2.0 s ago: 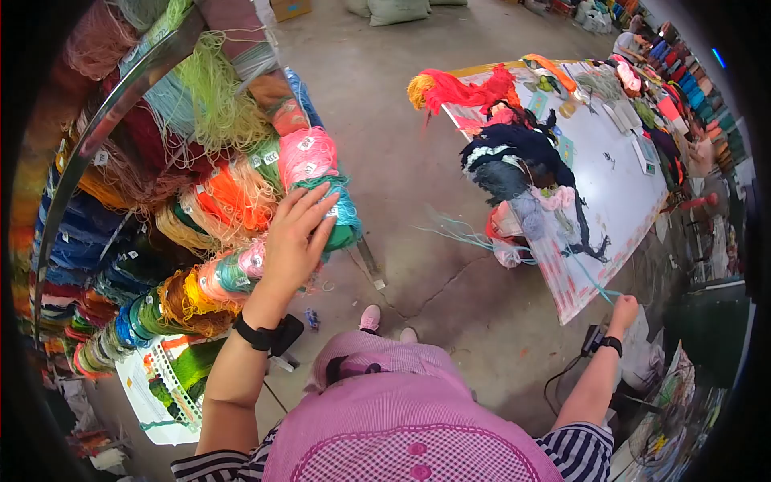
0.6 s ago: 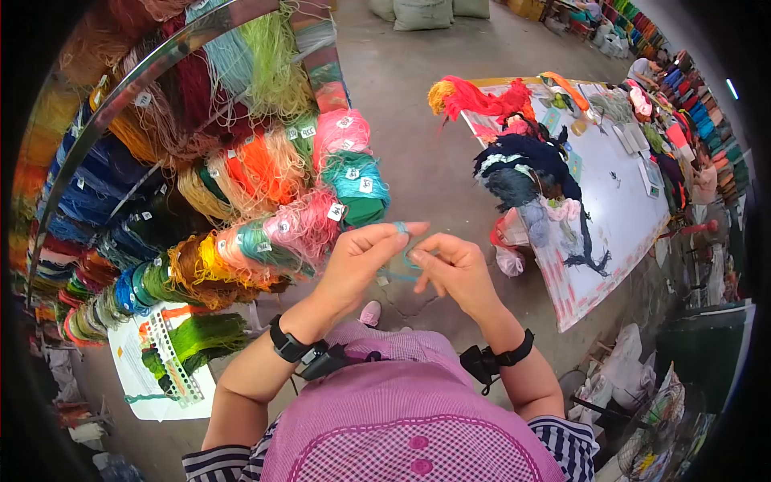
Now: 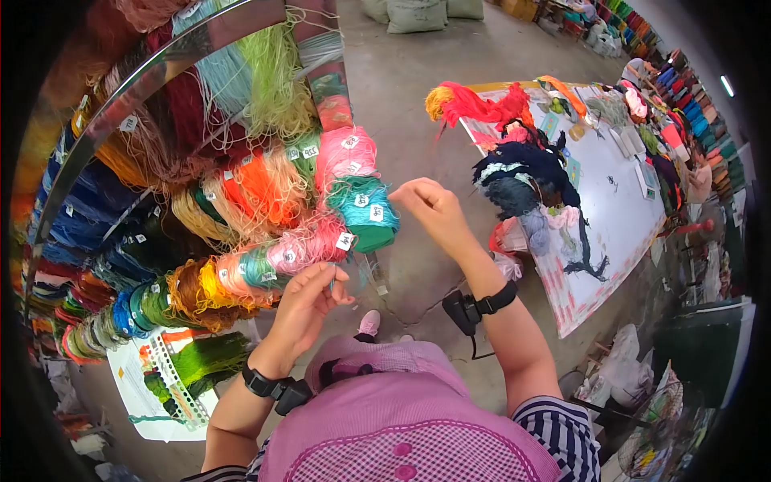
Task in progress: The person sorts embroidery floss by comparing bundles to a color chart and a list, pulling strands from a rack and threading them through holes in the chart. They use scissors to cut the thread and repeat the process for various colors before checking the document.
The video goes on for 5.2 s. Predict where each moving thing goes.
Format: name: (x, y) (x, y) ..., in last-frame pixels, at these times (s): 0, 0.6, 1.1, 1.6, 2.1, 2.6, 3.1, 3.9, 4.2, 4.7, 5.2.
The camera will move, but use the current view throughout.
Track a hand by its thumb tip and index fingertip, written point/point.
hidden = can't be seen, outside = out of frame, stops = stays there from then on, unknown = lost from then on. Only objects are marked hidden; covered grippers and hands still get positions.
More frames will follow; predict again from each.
turquoise floss strands: (334, 287) (318, 283) (307, 281) (379, 277) (410, 332) (475, 390) (202, 413) (192, 427) (184, 425) stops
left hand: (329, 268)/(342, 278) (314, 263)/(326, 274) (308, 261)/(319, 272) (356, 255)/(390, 253) (307, 397)/(330, 392) (206, 440)/(219, 440) (176, 431)/(187, 434) (185, 426)/(189, 424) (176, 426)/(181, 425) (160, 424)/(164, 421) (174, 429)/(175, 428)
right hand: (400, 202)/(397, 200) (402, 200)/(396, 199) (411, 197)/(411, 199) (400, 275)/(405, 273) (529, 352)/(526, 354) (512, 416)/(509, 415) (189, 418)/(187, 418) (186, 433)/(183, 429) (185, 431)/(182, 423) (195, 431)/(194, 422) (177, 431)/(174, 421)

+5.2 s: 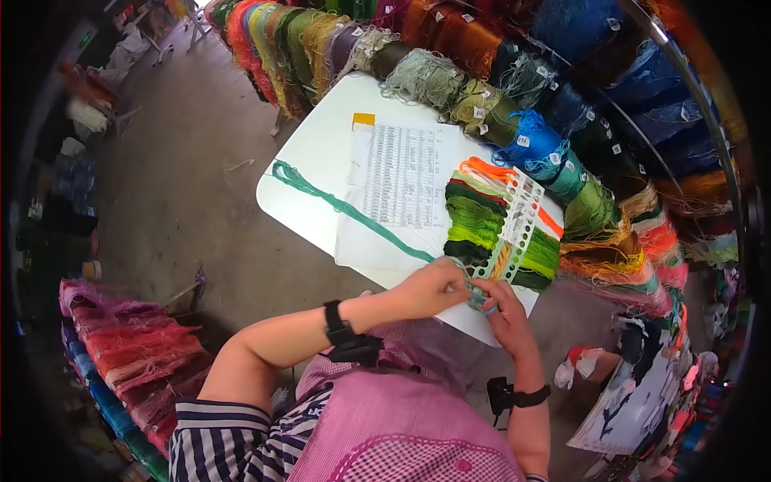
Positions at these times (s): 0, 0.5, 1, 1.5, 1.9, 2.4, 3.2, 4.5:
perforated floss organizer card with threads: (512, 231) (516, 230) (510, 231) (506, 281) (630, 241) (468, 206) stops
turquoise floss strands: (478, 298) (381, 250) (382, 233) stops
left hand: (466, 291)/(461, 289) (308, 194)/(292, 215) (356, 206)/(361, 177) (367, 208)/(373, 181) (362, 213)/(373, 186) (434, 190)/(440, 181) (619, 322)/(617, 316) (648, 292)/(644, 299)
right hand: (480, 301)/(478, 282) (465, 304)/(473, 285) (511, 255)/(499, 238) (523, 291)/(531, 279) (653, 289)/(653, 272) (541, 275)/(554, 261) (641, 287)/(640, 288) (645, 305)/(642, 300)

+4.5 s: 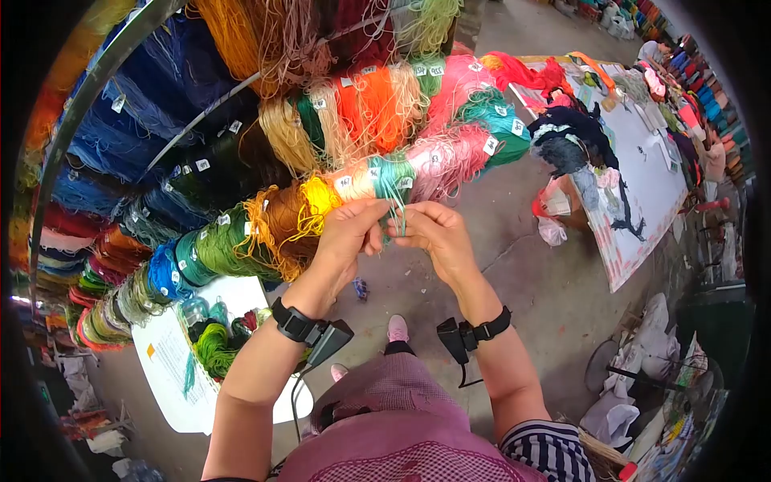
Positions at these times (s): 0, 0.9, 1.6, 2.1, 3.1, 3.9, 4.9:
perforated floss organizer card with threads: (211, 346) (211, 346) (211, 346) (211, 346) (214, 349) (257, 370) (256, 374)
pale mint green floss strands: (396, 211) (404, 196) (513, 348) (291, 437) (322, 401) (200, 366) (189, 369)
left hand: (385, 203)/(389, 217) (378, 201)/(386, 164) (343, 242)/(349, 207) (289, 479)/(321, 475) (178, 384)/(181, 373) (193, 384)/(193, 370) (173, 379)/(176, 377)
right hand: (411, 212)/(401, 212) (412, 212)/(412, 209) (548, 408)/(550, 411) (322, 471)/(317, 457) (351, 441)/(349, 437) (192, 376)/(191, 371) (188, 383)/(181, 370)

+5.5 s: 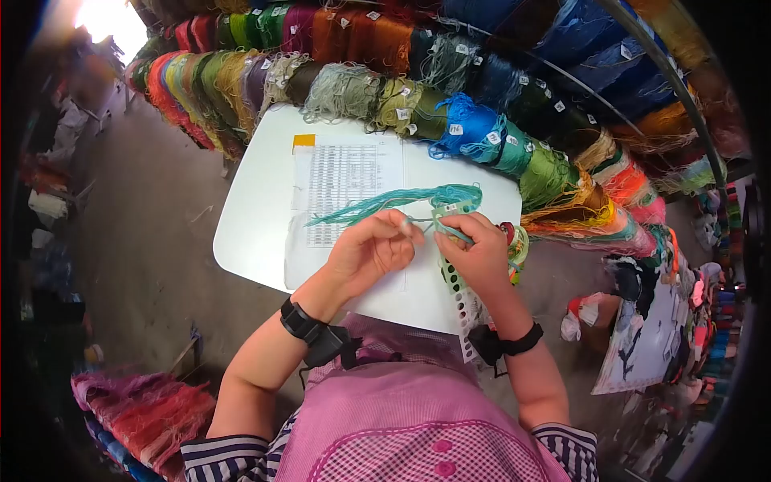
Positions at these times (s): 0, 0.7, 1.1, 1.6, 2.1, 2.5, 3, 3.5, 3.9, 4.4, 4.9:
perforated floss organizer card with threads: (464, 275) (467, 275) (460, 280) (457, 273) (641, 273) (624, 286) (554, 224) (524, 225) (437, 179) (385, 214) (423, 233)
printed paper list with yellow tab: (347, 199) (347, 199) (347, 199) (347, 199) (347, 199) (347, 199) (347, 199) (334, 211) (269, 233) (259, 251) hidden
pale mint green floss strands: (431, 225) (357, 236) (302, 205) (405, 170) (405, 170) (405, 170) (405, 170) (405, 170) (405, 170) hidden hidden
left hand: (403, 226)/(417, 216) (282, 207)/(292, 217) (193, 193)/(198, 212) (303, 248)/(285, 187) (300, 253)/(290, 205) (301, 250)/(293, 211) (312, 244)/(305, 204) (305, 232)/(295, 209) (245, 254)/(181, 244) (234, 291)/(232, 279) unknown
right hand: (446, 239)/(452, 224) (434, 244)/(461, 227) (432, 240)/(451, 218) (464, 281)/(484, 264) (669, 284)/(702, 275) (684, 294)/(687, 262) (563, 237)/(559, 211) (529, 237)/(524, 217) (429, 200)/(423, 174) (460, 236)/(464, 214) (498, 290)/(500, 267)

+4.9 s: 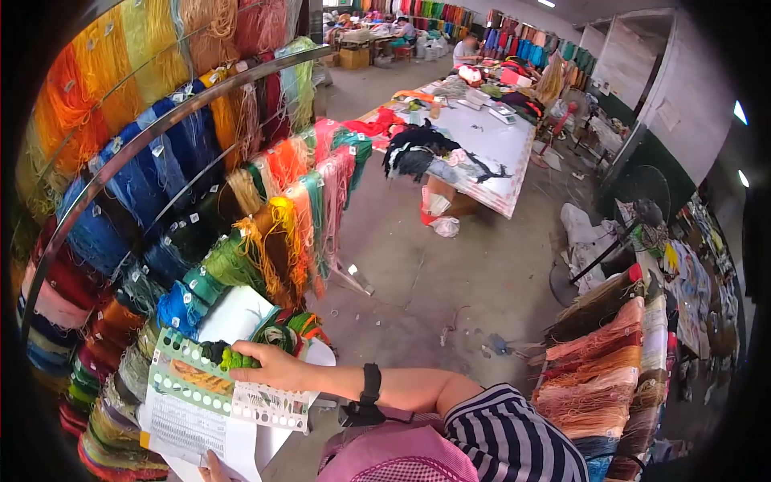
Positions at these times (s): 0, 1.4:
perforated floss organizer card with threads: (229, 383) (270, 351)
right hand: (233, 376)/(231, 361) (295, 339)/(287, 332)

